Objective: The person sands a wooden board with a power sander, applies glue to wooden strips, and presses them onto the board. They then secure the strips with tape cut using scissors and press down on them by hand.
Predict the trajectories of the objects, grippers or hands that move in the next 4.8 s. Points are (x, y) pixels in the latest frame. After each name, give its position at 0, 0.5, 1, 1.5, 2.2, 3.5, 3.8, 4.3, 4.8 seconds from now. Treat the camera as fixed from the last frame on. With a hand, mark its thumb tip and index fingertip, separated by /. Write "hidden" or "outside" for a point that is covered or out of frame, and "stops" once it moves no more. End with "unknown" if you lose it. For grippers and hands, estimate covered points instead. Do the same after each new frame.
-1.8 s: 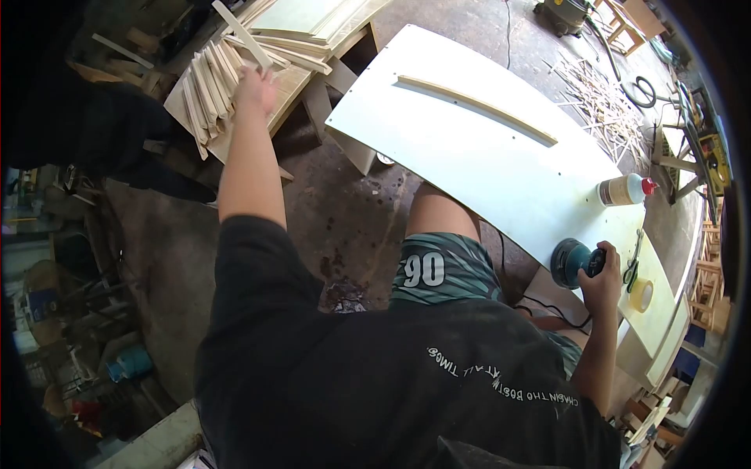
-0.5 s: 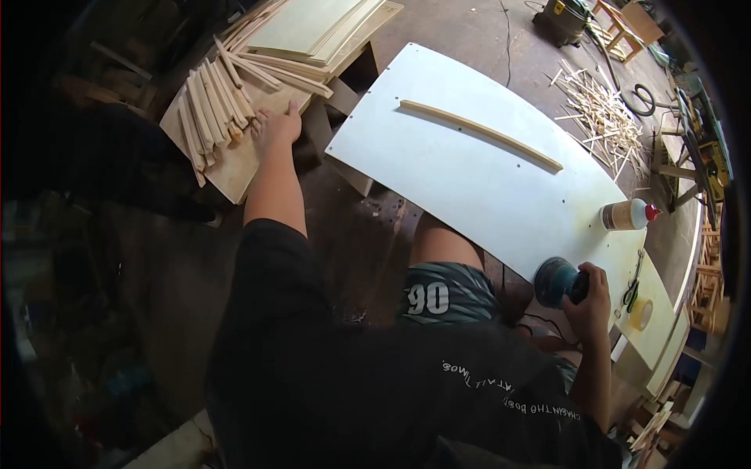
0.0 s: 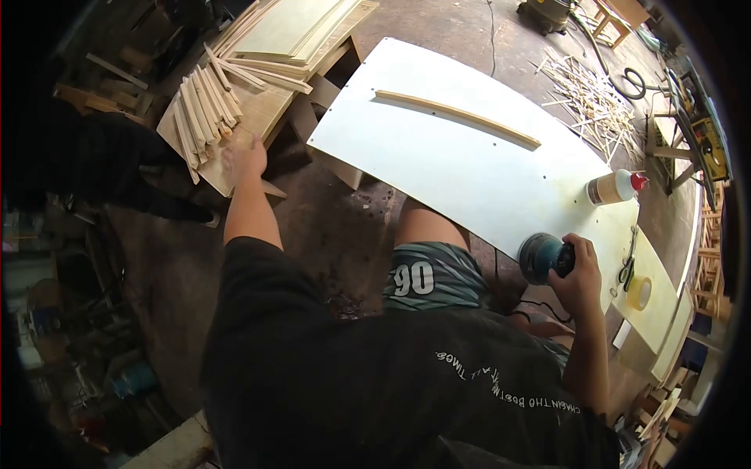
teal power sander: (544, 259) (542, 261) (540, 258) (539, 256) (540, 260) (543, 259) (546, 262) (555, 269) (591, 280)
thin wooden strip: hidden hidden hidden hidden hidden (248, 99) (404, 153) (477, 124) (507, 224)
left hand: (255, 134)/(225, 145) (327, 300)/(318, 312) (268, 147)/(297, 135) (297, 167)/(316, 147) (245, 122)/(244, 134) (258, 100)/(270, 108) (471, 174)/(477, 195) (483, 148)/(489, 130) (509, 231)/(508, 219)
right hand: (558, 272)/(568, 241) (556, 271)/(563, 240) (553, 271)/(563, 240) (553, 269)/(563, 239) (555, 272)/(565, 239) (556, 271)/(565, 241) (558, 272)/(566, 242) (561, 278)/(568, 245) (598, 285)/(614, 261)

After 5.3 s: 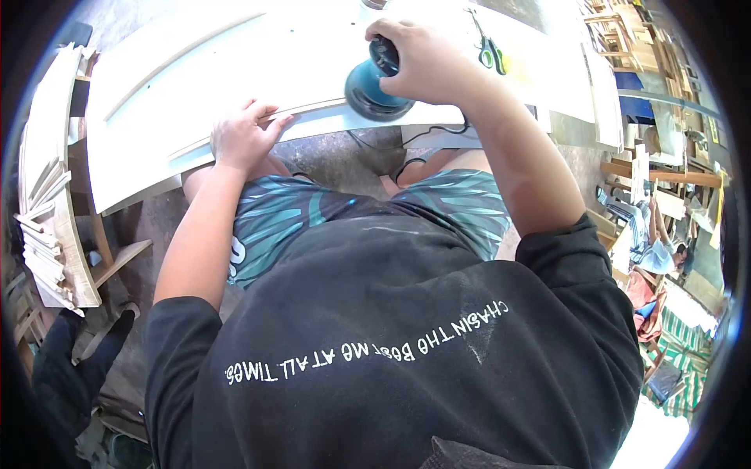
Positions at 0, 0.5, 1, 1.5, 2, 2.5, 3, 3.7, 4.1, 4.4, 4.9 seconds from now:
teal power sander: (377, 84) (423, 84) (341, 98) (460, 90) (384, 90) (434, 85) (353, 99) (427, 112) (434, 130) (424, 131) (332, 166)
thin wooden strip: (268, 118) (271, 116) (265, 117) (270, 115) (265, 116) (268, 115) (264, 118) (268, 106) (253, 112) stops
left hand: (289, 118)/(273, 112) (289, 118)/(274, 113) (288, 117)/(273, 110) (284, 122)/(272, 112) (293, 120)/(272, 114) (293, 120)/(273, 110) (295, 122)/(272, 114) (210, 137)/(199, 125) (197, 162)/(195, 168) (309, 174)/(306, 148) (355, 159)/(353, 124)
right hand: (390, 76)/(373, 39) (438, 82)/(430, 46) (359, 91)/(336, 55) (476, 85)/(471, 46) (404, 87)/(389, 47) (450, 82)/(438, 43) (367, 90)/(344, 51) (451, 116)/(461, 75) (454, 133)/(464, 94) (446, 140)/(453, 96) (352, 195)/(328, 134)

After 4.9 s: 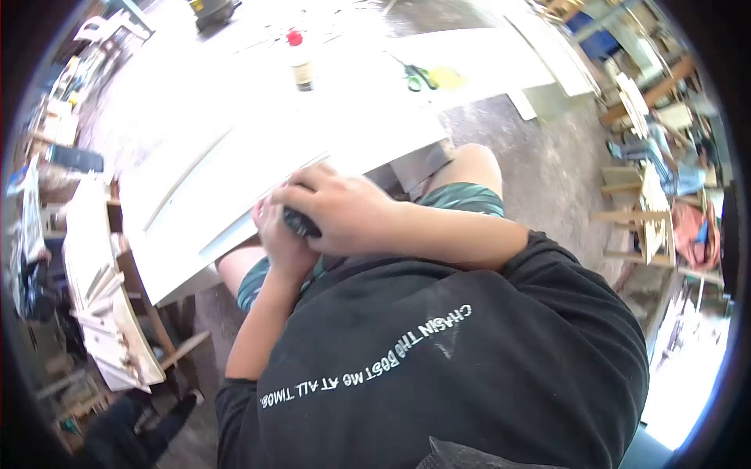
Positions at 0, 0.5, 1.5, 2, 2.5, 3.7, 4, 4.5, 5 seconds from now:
teal power sander: (299, 220) (131, 300) (201, 365) (226, 330) (217, 315) (233, 299) stops
left hand: (321, 212)/(309, 188) (134, 265)/(104, 280) (206, 355)/(202, 367) (232, 321)/(218, 334) (220, 306)/(211, 321) (240, 296)/(226, 306) (238, 295)/(224, 306) (106, 303)/(104, 303) (97, 260)/(101, 271)
right hand: (313, 235)/(280, 200) (323, 233)/(303, 218) (280, 232)/(273, 221) (198, 281)/(173, 280) (190, 273)/(164, 282) (184, 274)/(164, 282) (184, 277)/(163, 281) (185, 283)/(162, 279) (183, 279)/(159, 274)

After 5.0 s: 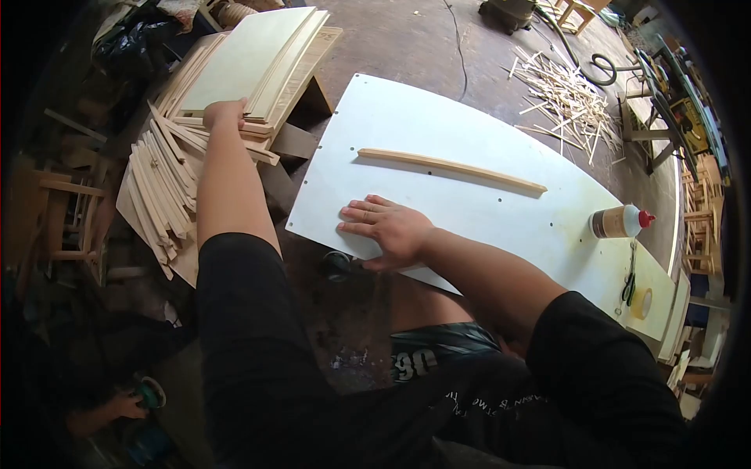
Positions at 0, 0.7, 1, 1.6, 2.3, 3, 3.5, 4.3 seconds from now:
pale plywood sheet: (246, 61) (243, 56) (242, 39) (274, 40) (350, 27) (594, 304) (627, 273) (637, 268)
left hand: (247, 99)/(238, 115) (221, 96)/(220, 104) (204, 69)/(208, 71) (301, 49)/(288, 74) (279, 198)/(301, 210) (557, 368)/(548, 366) (510, 319)/(509, 305) (510, 320)/(514, 300)

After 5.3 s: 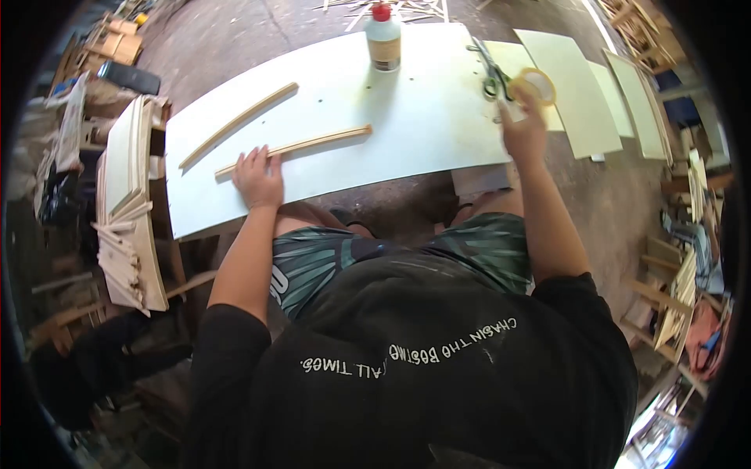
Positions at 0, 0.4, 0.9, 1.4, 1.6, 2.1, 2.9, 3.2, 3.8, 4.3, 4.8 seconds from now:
long wooden strip: (237, 122) (237, 122) (237, 122) (237, 122) (221, 138) (220, 129) (178, 145) stops
thin wooden strip: (293, 147) (262, 152) (247, 149) (238, 128) (237, 130) (215, 146) (82, 255) (87, 257) (93, 252) stops
left hand: (277, 157)/(265, 147) (277, 158)/(263, 150) (262, 161)/(261, 155) (246, 136)/(245, 132) (244, 158)/(239, 146) (220, 174)/(221, 164) (114, 292)/(111, 289) (115, 268)/(117, 273) (134, 297)/(137, 305) (122, 286)/(125, 294) (118, 283)/(122, 287)
right hand: (501, 103)/(515, 88) (310, 134)/(307, 126) (290, 157)/(288, 146) (269, 93)/(267, 85) (266, 112)/(262, 110) (263, 105)/(278, 110) (184, 153)/(185, 112) (185, 151)/(186, 111) (190, 150)/(190, 111) unknown

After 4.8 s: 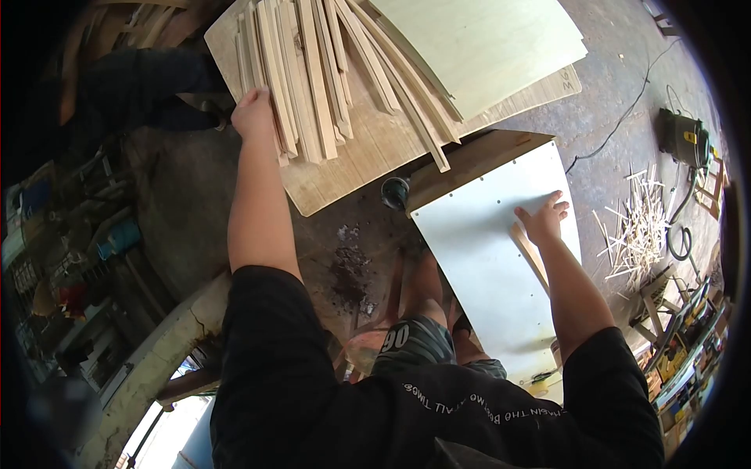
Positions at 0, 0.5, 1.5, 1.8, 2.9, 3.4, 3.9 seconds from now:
marked wooden strip: hidden hidden (286, 87) (291, 85) (291, 92) (290, 95) (279, 102)
short wooden strip: (246, 73) (242, 96) hidden hidden hidden hidden hidden
left hand: (263, 88)/(258, 88) (259, 100)/(251, 108) (284, 88)/(273, 96) (283, 91)/(283, 94) (284, 108)/(272, 100) (289, 106)/(286, 110) (269, 107)/(270, 111)

